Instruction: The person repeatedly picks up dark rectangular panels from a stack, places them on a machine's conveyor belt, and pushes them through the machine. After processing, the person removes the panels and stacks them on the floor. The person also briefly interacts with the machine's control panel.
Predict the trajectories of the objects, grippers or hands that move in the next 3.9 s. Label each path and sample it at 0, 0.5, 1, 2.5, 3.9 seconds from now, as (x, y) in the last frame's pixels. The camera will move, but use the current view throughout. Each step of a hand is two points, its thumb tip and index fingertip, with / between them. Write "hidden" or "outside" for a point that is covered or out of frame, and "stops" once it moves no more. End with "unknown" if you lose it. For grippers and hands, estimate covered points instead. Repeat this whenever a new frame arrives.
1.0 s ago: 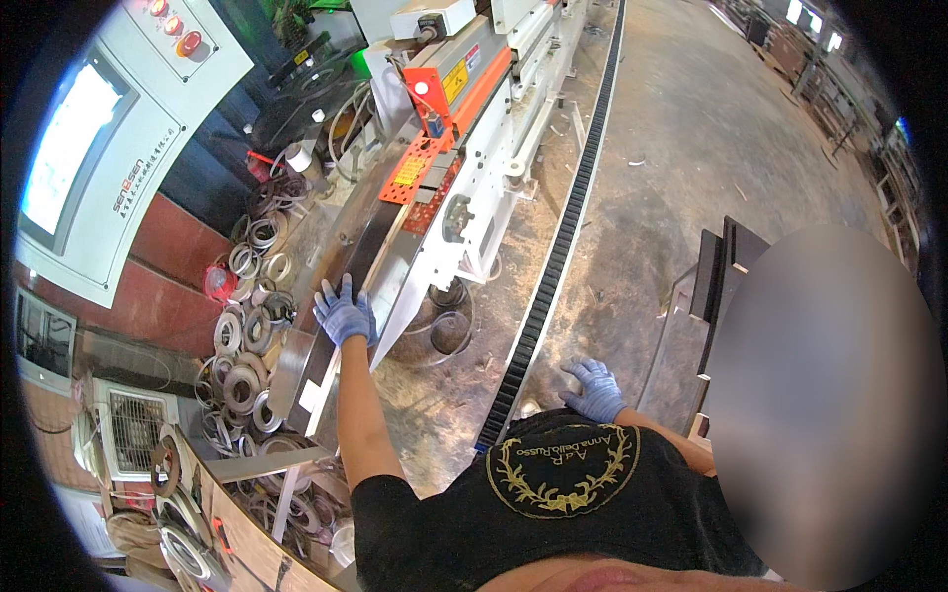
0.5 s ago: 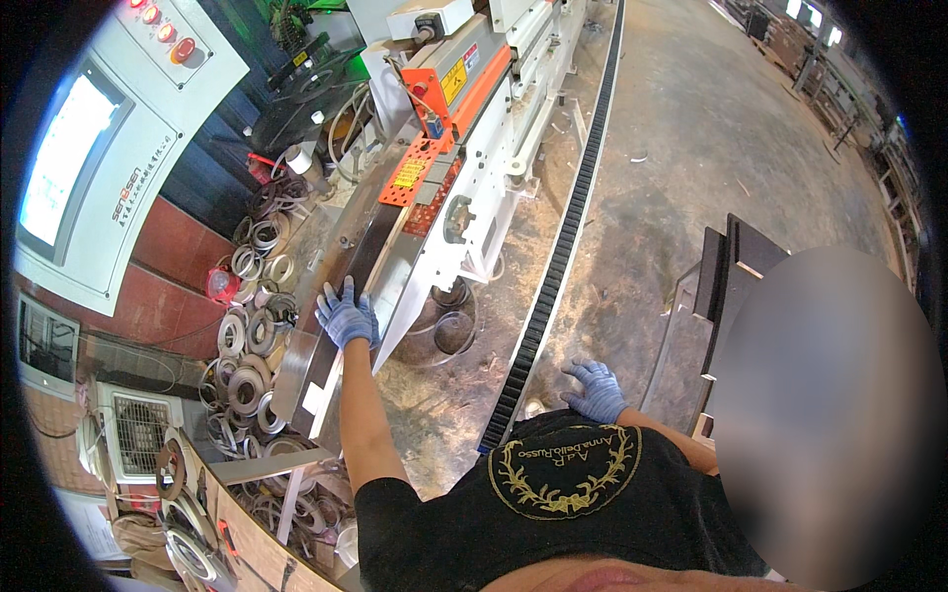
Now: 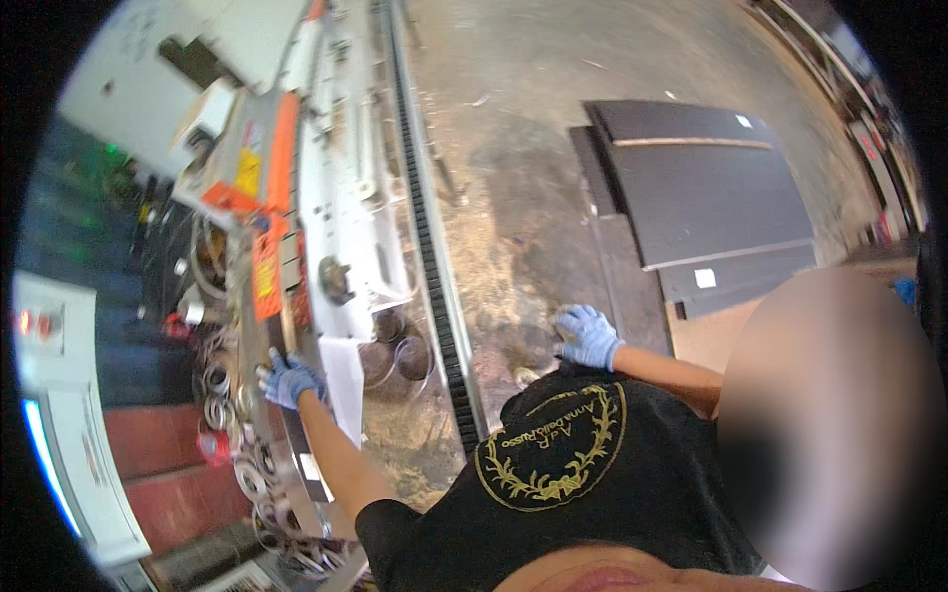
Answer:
narrow dark panel strip with white label: (290, 397) (285, 344) hidden hidden hidden
wider dark rectangular panel with white label: (683, 123) (683, 123) (676, 123) (661, 190) (373, 434)
left hand: (293, 352)/(273, 346) (449, 330)/(411, 311) (451, 341)/(411, 331) (448, 330)/(409, 311) (412, 559)/(400, 544)
right hand: (559, 347)/(561, 318) (632, 179)/(637, 151) (609, 138)/(616, 114) (679, 284)/(698, 266) (396, 399)/(398, 399)

